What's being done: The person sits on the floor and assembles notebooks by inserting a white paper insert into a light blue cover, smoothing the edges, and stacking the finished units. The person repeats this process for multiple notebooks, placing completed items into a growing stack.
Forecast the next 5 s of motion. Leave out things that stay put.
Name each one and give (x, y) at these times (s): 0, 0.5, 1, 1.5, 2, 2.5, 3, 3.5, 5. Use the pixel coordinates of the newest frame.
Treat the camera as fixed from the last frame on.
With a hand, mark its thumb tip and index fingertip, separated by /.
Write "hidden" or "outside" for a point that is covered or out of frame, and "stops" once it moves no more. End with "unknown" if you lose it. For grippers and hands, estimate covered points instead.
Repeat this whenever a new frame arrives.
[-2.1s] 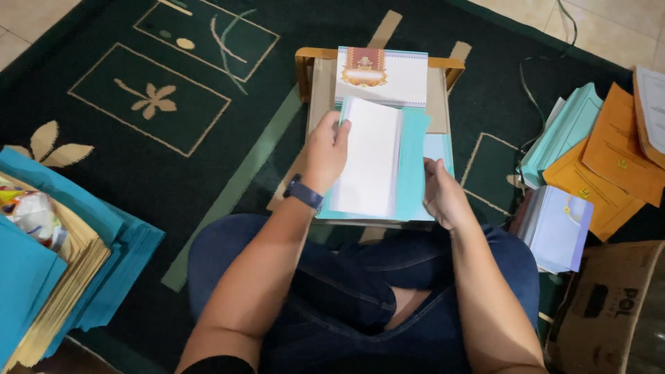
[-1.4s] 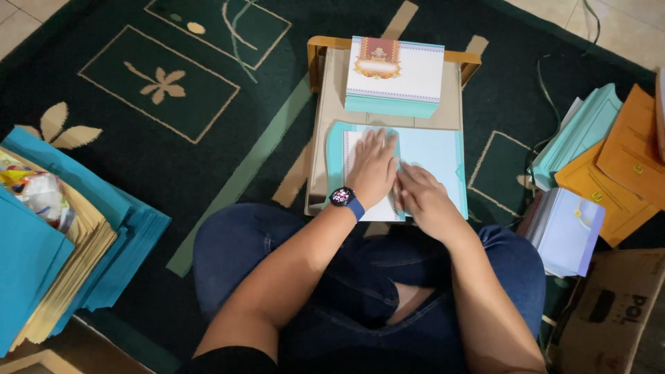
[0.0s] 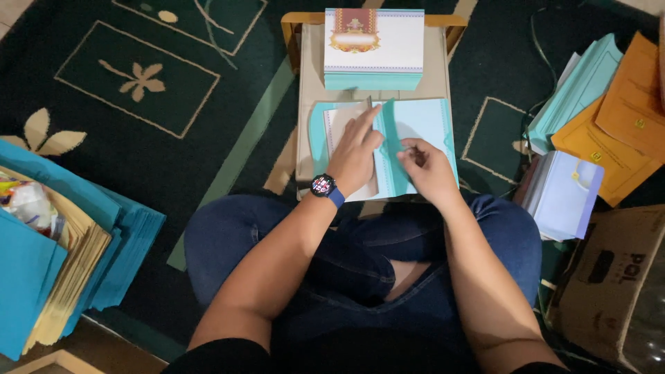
white and turquoise folding card: (362, 150) (354, 153) (357, 156) (362, 136) (414, 92) (393, 97) (396, 79) (392, 36) (376, 38)
white and turquoise folding card: (416, 131) (416, 131) (416, 131) (416, 131) (416, 131) (416, 131) (416, 131) (357, 149) (383, 142)
left hand: (373, 138)/(377, 144) (370, 144)/(367, 118) (383, 170)/(375, 135) (378, 127)/(390, 126) (358, 122)/(359, 106) (383, 125)/(373, 118) (369, 111)/(361, 105) (384, 141)/(387, 130) (401, 178)/(398, 148)
right hand: (402, 158)/(400, 146) (384, 162)/(378, 144) (396, 148)/(384, 128) (411, 149)/(401, 124) (435, 121)/(434, 116) (434, 140)/(435, 138) (443, 116)/(445, 110) (444, 64)/(458, 44) (457, 160)/(471, 131)

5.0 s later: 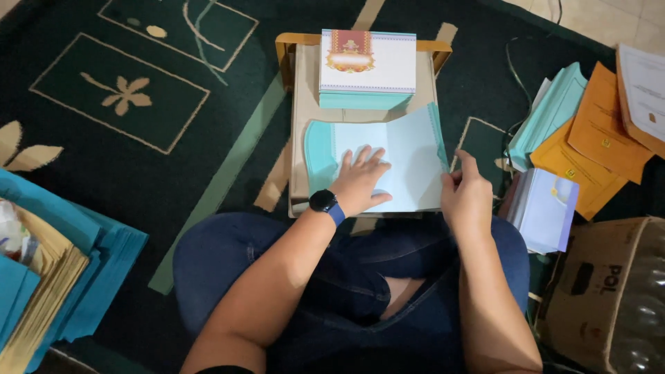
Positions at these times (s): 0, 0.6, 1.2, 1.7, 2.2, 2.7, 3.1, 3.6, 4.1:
white and turquoise folding card: (379, 164) (380, 165) (375, 163) (350, 166) (348, 171) (352, 170) (351, 170) (383, 135) (349, 165)
left hand: (390, 196)/(387, 166) (382, 171)/(388, 153) (378, 175)/(392, 156) (353, 158)/(358, 126) (364, 159)/(362, 134) (363, 159)/(360, 133) (358, 154)/(369, 120) (345, 128)/(339, 123) (368, 157)/(364, 134)
right hand: (445, 180)/(458, 153) (387, 194)/(395, 160) (383, 212)/(389, 172) (382, 195)/(377, 186) (371, 185)/(383, 157) (386, 184)/(400, 176) (379, 190)/(382, 186) (408, 160)/(418, 142) (376, 184)/(380, 164)

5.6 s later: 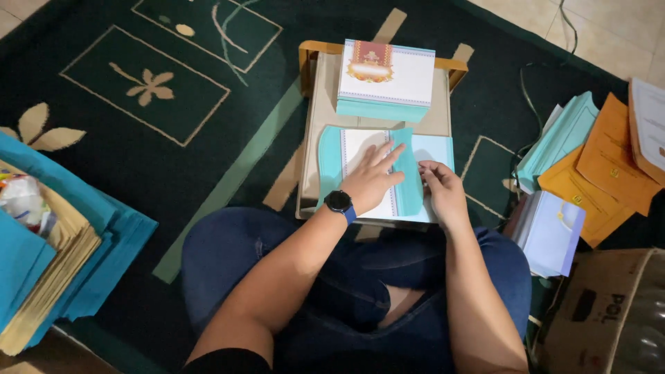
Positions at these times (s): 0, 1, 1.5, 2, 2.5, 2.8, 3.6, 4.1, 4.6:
white and turquoise folding card: (377, 172) (376, 171) (367, 168) (372, 174) (368, 168) (371, 175) (405, 156) (402, 80) (402, 84)
left hand: (381, 177)/(400, 179) (377, 171)/(398, 166) (382, 166)/(387, 171) (386, 178)/(386, 149) (406, 222)/(404, 177) (384, 220)/(406, 199) (374, 136)/(367, 122) (381, 81)/(367, 41) (385, 85)/(349, 47)
right hand: (428, 172)/(419, 165) (412, 193)/(412, 170) (422, 173)/(422, 156) (399, 184)/(396, 165) (412, 181)/(411, 156) (421, 176)/(416, 156) (441, 166)/(450, 154) (435, 89)/(451, 62) (427, 85)/(429, 95)

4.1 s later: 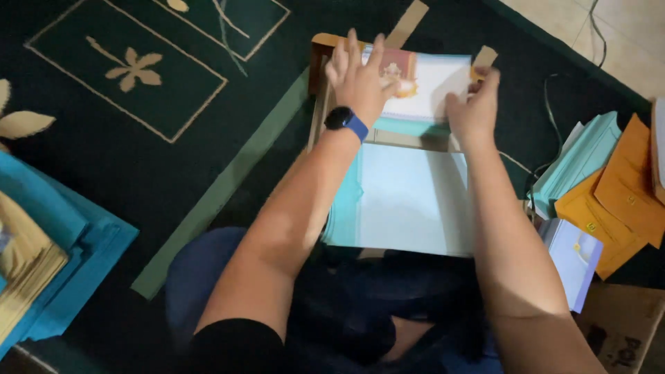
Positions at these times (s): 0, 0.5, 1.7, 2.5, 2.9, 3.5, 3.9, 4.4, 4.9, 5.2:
white and turquoise folding card: (418, 85) (415, 87) hidden hidden hidden (414, 84) (412, 83) (411, 81) (418, 85) (413, 72)
white and turquoise folding card: (403, 199) (403, 199) (403, 199) (403, 199) (403, 199) (403, 199) (403, 199) (403, 199) (403, 199) (408, 183)
stack of folded cards: (416, 96) (408, 91) (453, 178) (427, 173) (426, 174) (415, 90) (411, 88) (410, 86) (417, 92) (413, 81)
left hand: (393, 83)/(381, 37) (396, 88)/(359, 43) (394, 185)/(381, 147) (403, 186)/(371, 140) (393, 175)/(372, 149) (394, 88)/(385, 36) (400, 89)/(404, 54) (406, 82)/(400, 44) (409, 74)/(411, 40) (409, 190)/(412, 168)
right hand: (454, 98)/(475, 69) (444, 91)/(443, 102) (412, 203)/(412, 161) (427, 198)/(456, 158) (437, 190)/(452, 164) (435, 97)/(434, 98) (424, 85)/(438, 55) (410, 87)/(426, 55) (420, 87)/(439, 58) (472, 171)/(497, 154)

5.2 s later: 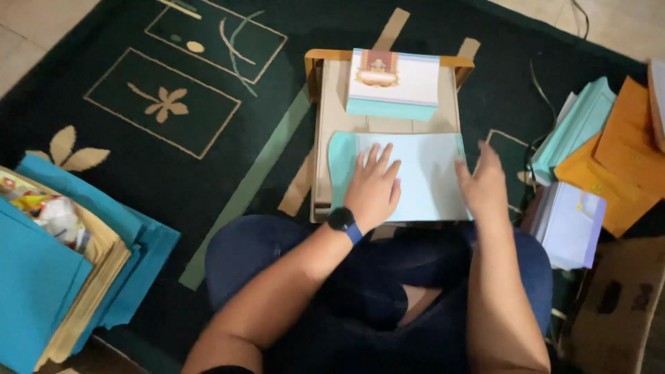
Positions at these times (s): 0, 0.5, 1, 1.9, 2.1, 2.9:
white and turquoise folding card: (400, 177) (393, 175) (373, 179) (370, 179) (371, 182) (380, 143)
left hand: (397, 180)/(399, 161) (398, 201)/(402, 178) (374, 164)/(364, 133) (381, 180)/(380, 156) (379, 183)/(379, 159) (358, 142)/(348, 141)
right hand: (457, 160)/(481, 143) (435, 191)/(451, 176) (397, 217)/(399, 198) (400, 225)/(405, 216) (394, 200)/(411, 184) (411, 182)/(422, 157)

